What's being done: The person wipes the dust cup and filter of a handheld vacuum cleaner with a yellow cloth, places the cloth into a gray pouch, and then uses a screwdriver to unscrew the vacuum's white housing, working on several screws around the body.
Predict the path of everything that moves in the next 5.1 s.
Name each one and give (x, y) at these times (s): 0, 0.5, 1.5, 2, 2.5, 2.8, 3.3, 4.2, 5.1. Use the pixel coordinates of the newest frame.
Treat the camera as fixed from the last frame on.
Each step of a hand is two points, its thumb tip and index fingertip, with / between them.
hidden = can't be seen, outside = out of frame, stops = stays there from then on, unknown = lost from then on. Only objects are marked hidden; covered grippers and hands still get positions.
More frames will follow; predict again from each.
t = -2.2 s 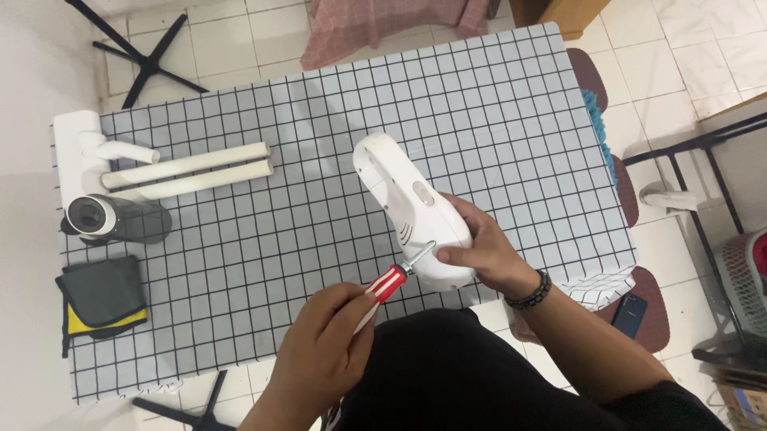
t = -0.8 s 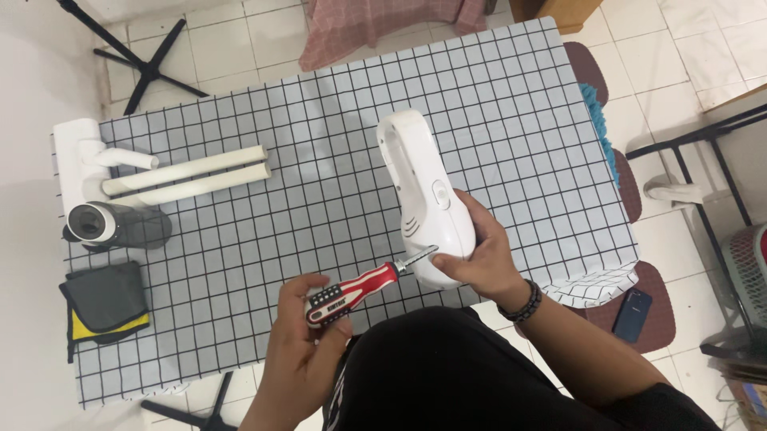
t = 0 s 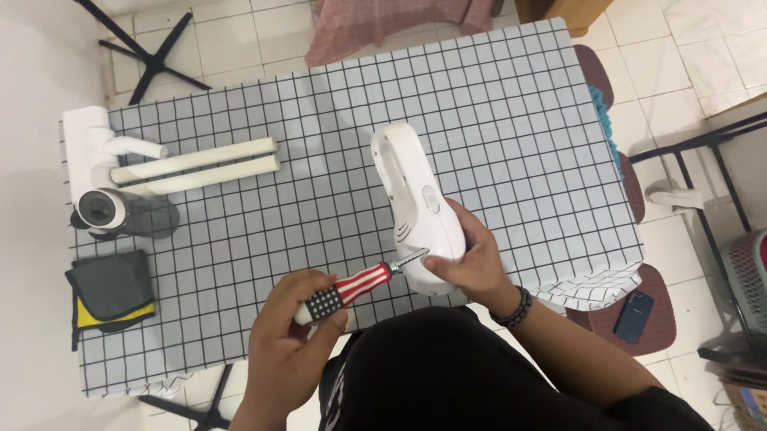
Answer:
white handheld vacuum body: (419, 211) (392, 216) (373, 213) (377, 207) (377, 212) (381, 213) (374, 217) (379, 210) (376, 204)
American flag pattern screwdriver: (363, 283) (324, 286) (300, 270) (309, 266) (310, 273) (318, 273) (324, 282) (321, 274) (316, 275)
left hand: (339, 314)/(330, 277) (289, 304)/(290, 288) (268, 288)/(267, 262) (271, 280)/(277, 275) (279, 279)/(281, 268) (285, 287)/(291, 267) (292, 298)/(289, 294) (291, 302)/(281, 283) (275, 281)/(284, 269)
right hand: (426, 261)/(429, 201) (392, 273)/(403, 208) (365, 263)/(385, 208) (371, 255)/(388, 202) (372, 261)/(387, 209) (376, 259)/(389, 210) (380, 259)/(386, 212) (382, 254)/(387, 206) (377, 257)/(388, 200)

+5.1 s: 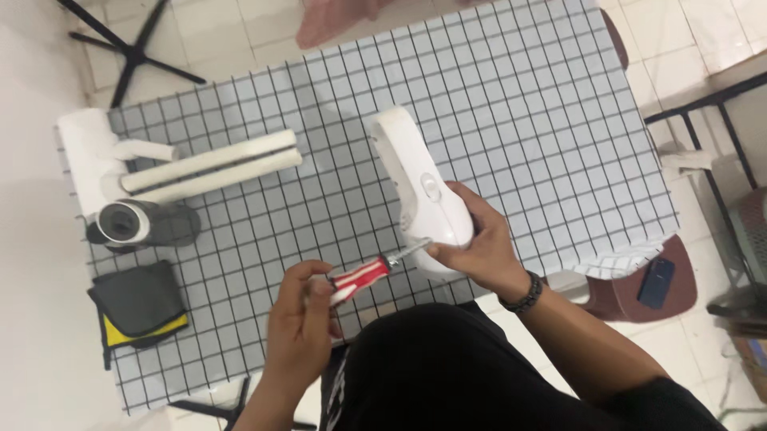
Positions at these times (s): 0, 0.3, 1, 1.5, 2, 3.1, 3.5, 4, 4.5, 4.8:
white handheld vacuum body: (423, 194) (427, 195) (427, 191) (434, 198) (424, 211) (411, 223) (413, 220) (406, 226) (411, 217) (414, 213)
American flag pattern screwdriver: (367, 274) (371, 272) (368, 268) (342, 275) (358, 289) (437, 293) (436, 291) (449, 280) (452, 273) (432, 262)
left hand: (327, 285)/(331, 270) (335, 285)/(337, 290) (324, 270)/(345, 265) (276, 279)/(313, 272) (319, 333)/(294, 302) (455, 339)/(420, 311) (451, 339)/(417, 309) (477, 324)/(455, 306) (480, 306)/(454, 289) (452, 310)/(437, 283)
right hand: (431, 250)/(434, 189) (435, 250)/(437, 188) (433, 246)/(440, 186) (476, 233)/(439, 190) (487, 231)/(418, 209) (473, 243)/(421, 219) (475, 238)/(423, 218) (464, 245)/(420, 225) (464, 241)/(422, 218) (463, 240)/(424, 212)

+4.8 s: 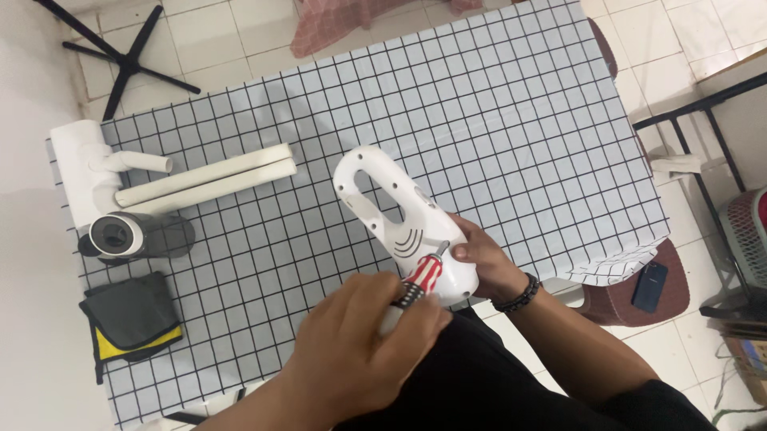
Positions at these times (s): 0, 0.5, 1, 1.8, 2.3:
white handheld vacuum body: (407, 224) (419, 215) (439, 211) (435, 218) (432, 210)
American flag pattern screwdriver: (423, 277) (398, 282) (387, 290) (373, 294) (361, 296)
left hand: (444, 324)/(429, 298) (383, 321)/(372, 288) (369, 327)/(353, 293) (349, 307)/(340, 297) (317, 293)/(337, 284)
right hand: (456, 251)/(417, 222) (445, 258)/(426, 210) (450, 264)/(452, 202) (442, 276)/(449, 212) (437, 278)/(455, 205)

